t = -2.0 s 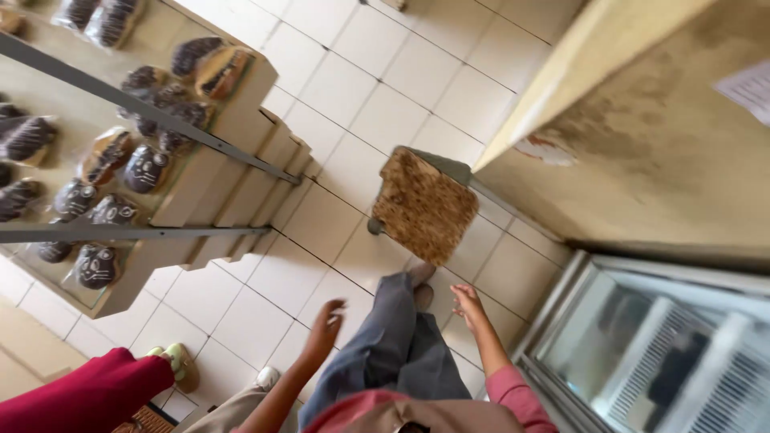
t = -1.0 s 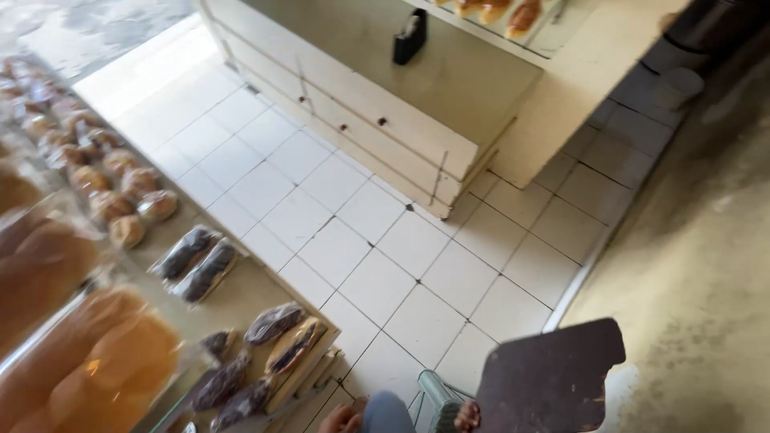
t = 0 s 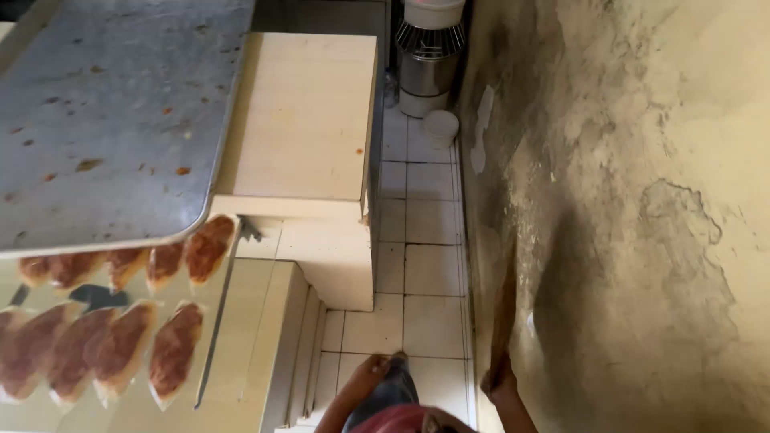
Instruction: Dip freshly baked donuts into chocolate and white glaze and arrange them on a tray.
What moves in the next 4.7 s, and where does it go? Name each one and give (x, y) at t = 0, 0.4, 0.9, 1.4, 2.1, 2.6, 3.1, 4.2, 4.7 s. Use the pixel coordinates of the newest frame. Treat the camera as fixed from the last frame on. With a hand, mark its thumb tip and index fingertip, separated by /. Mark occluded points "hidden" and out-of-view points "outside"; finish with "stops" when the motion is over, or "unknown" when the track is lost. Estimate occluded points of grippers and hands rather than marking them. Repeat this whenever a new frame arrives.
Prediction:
worn stained board: (504, 307) (518, 197) (448, 91) (393, 48) (343, 26) (320, 41) hidden (267, 45) (262, 59)
parchment paper sheet: hidden hidden hidden hidden hidden hidden hidden (279, 19) (284, 49)
left hand: (385, 357)/(387, 354) (434, 237)/(440, 229) (418, 110)/(405, 108) (392, 57)/(385, 61) (356, 48)/(359, 52) (342, 68)/(352, 71) unknown
right hand: (508, 339)/(494, 354) (493, 259)/(485, 254) (469, 105)/(465, 116) (429, 52)/(427, 64) (389, 44)/(391, 51) (316, 7)/(314, 1) outside (302, 37)/(300, 32) (284, 50)/(269, 43)

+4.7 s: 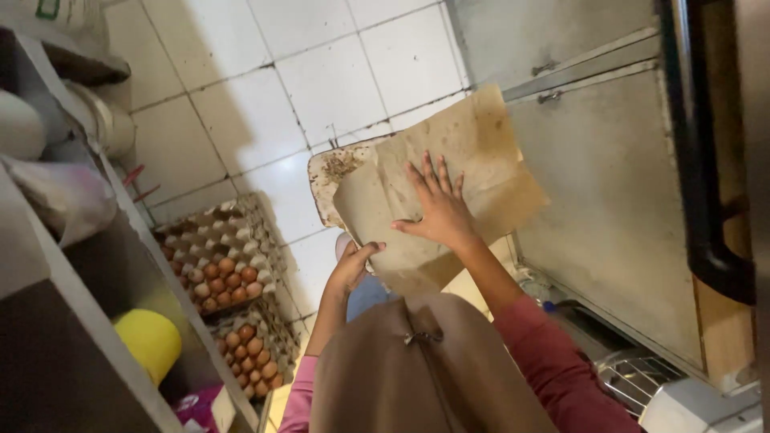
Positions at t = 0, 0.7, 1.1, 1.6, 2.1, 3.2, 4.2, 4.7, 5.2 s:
worn stained board: (349, 180) (295, 214) (327, 224) (352, 210) (286, 220) (264, 219) (159, 398) outside outside
parchment paper sheet: (427, 192) (374, 200) (387, 231) (413, 230) (372, 214) (347, 215) (358, 354) outside outside
tan parchment paper sheet: (505, 180) (460, 190) (439, 152) (482, 202) (682, 83) hidden hidden hidden hidden
left hand: (384, 249)/(376, 235) (346, 271)/(347, 262) (361, 294)/(364, 284) (369, 290)/(375, 286) (340, 271)/(344, 285) (312, 271)/(318, 279) outside/(287, 431) outside outside
right hand: (396, 228)/(409, 166) (402, 257)/(390, 232) (426, 211)/(449, 175) (487, 217)/(489, 203) (645, 104)/(640, 81) unknown

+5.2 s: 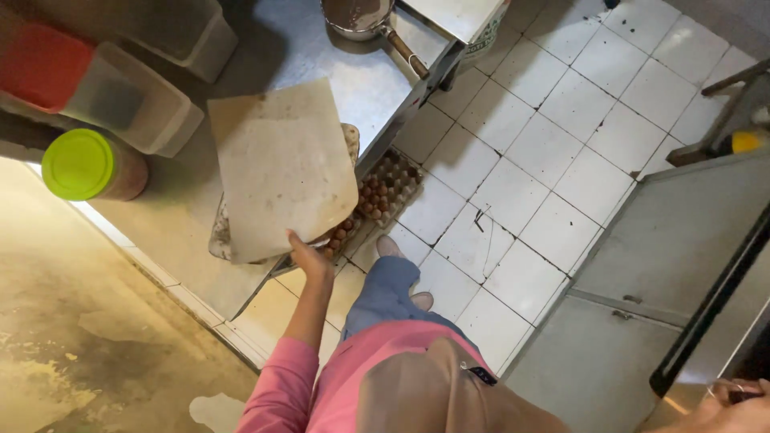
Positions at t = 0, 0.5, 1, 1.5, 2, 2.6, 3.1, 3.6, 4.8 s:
worn stained board: (283, 192) (289, 249) (339, 128) (333, 124) (317, 111) (316, 115) (319, 121) (326, 118) (295, 126)
parchment paper sheet: (283, 168) (299, 170) (299, 186) (297, 180) (297, 169) (289, 175) (296, 183) (293, 180) (270, 194)
saucepan of white glaze: (709, 239) (606, 86) (313, 25) (267, 21) (257, 25) stops
ring donut: hidden hidden hidden outside outside outside outside outside (247, 34)
left hand: (287, 233)/(304, 225) (343, 213)/(370, 217) (332, 239)/(360, 246) (324, 235)/(317, 246) (346, 216)/(325, 237) (336, 230)/(324, 241) (342, 243)/(336, 243) (334, 251)/(327, 249) (335, 230)/(339, 229)
right hand: outside (545, 215)/(552, 208) (377, 123)/(376, 116) (319, 90)/(321, 86) outside outside outside outside (262, 54)/(240, 27)

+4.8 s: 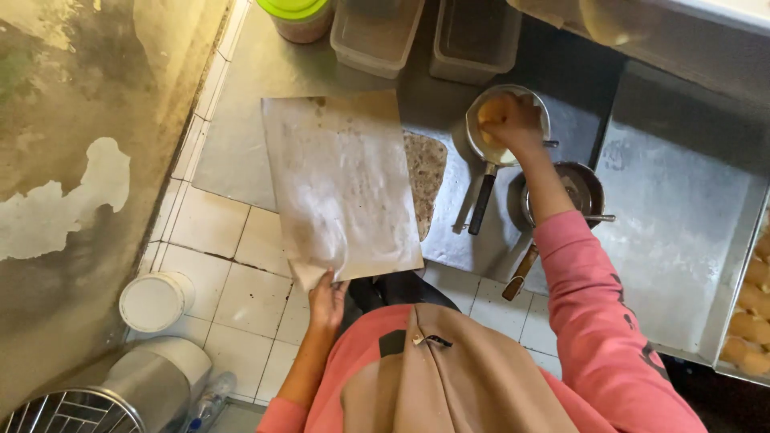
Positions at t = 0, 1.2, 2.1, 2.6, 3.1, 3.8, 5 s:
parchment paper sheet: (343, 184) (368, 195) (374, 192) (373, 192) (376, 205) stops
ring donut: (494, 117) (548, 106) (549, 105) (581, 100) (541, 115) (528, 119) (378, 135)
left hand: (330, 266)/(332, 266) (326, 265)/(327, 266) (319, 273)/(321, 273) (300, 268)/(295, 272) (321, 244)/(305, 227) (356, 243)/(344, 211) (346, 252)/(338, 220)
right hand: (481, 130)/(501, 98) (560, 98)/(569, 103) (571, 108)/(575, 109) (606, 109)/(614, 111) (568, 120)/(572, 121) (554, 127)/(556, 128) (400, 142)/(391, 133)

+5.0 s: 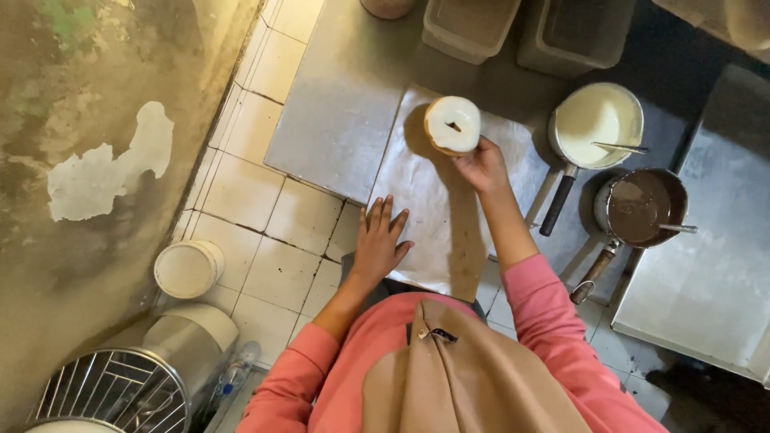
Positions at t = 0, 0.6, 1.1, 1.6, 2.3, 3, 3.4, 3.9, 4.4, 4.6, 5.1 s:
saucepan of white glaze: (598, 125) (598, 125) (598, 125) (585, 131) (580, 285) outside outside outside hidden hidden hidden
ring donut: (452, 125) (422, 130) (426, 135) (423, 143) stops
left hand: (412, 244)/(407, 210) (413, 244)/(408, 210) (413, 245)/(407, 212) (409, 236)/(402, 205) (463, 295)/(484, 285) (432, 399)/(446, 404) (430, 427)/(437, 432) (414, 383)/(423, 384) (457, 366)/(467, 367) (473, 311)/(491, 304) (422, 245)/(429, 228)
right hand: (474, 133)/(464, 123) (459, 128)/(443, 126) (463, 138)/(451, 138) (531, 193)/(540, 200) (497, 338)/(489, 346) outside outside outside outside outside (683, 385)/(675, 377)

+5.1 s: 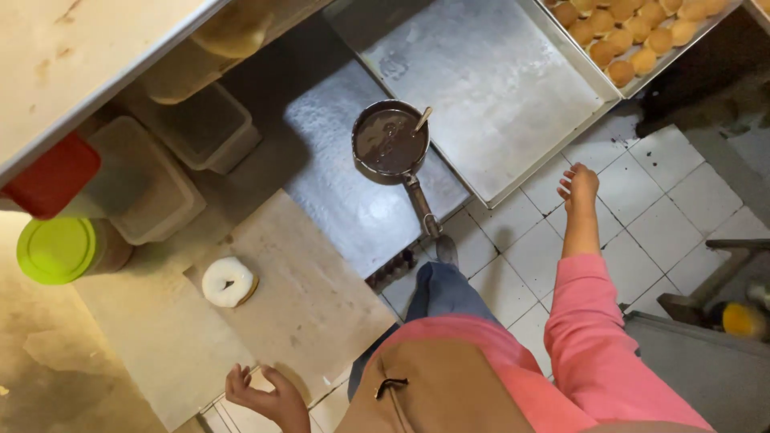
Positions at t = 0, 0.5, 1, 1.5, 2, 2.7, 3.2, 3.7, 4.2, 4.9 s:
parchment paper sheet: (292, 298) (292, 298) (292, 298) (292, 298) (292, 298) (292, 298) (288, 299) (309, 279) (317, 255) (335, 237)
metal tray of round buns: (632, 34) outside outside (589, 20) (517, 69) (470, 78) stops
small round golden bun: (620, 73) (620, 73) (620, 73) (620, 73) (620, 73) (620, 73) (620, 73) (620, 73) (620, 73) (498, 174)
left hand: (275, 361)/(252, 356) (414, 234)/(406, 213) (475, 196)/(444, 185) (466, 198)/(442, 175) (474, 212)/(451, 192) (442, 219)/(408, 209) (305, 319)/(281, 328) (260, 323)/(245, 332) (278, 291)/(262, 293) (299, 281)/(280, 277)
right hand: (580, 163)/(572, 165) (627, 92)/(619, 90) (636, 77)/(639, 79) (601, 151)/(604, 149) (542, 209)/(542, 200) (518, 195)/(540, 211) (448, 220)/(438, 221) (338, 249)/(339, 236) (363, 227)/(355, 207) (491, 180)/(497, 170)

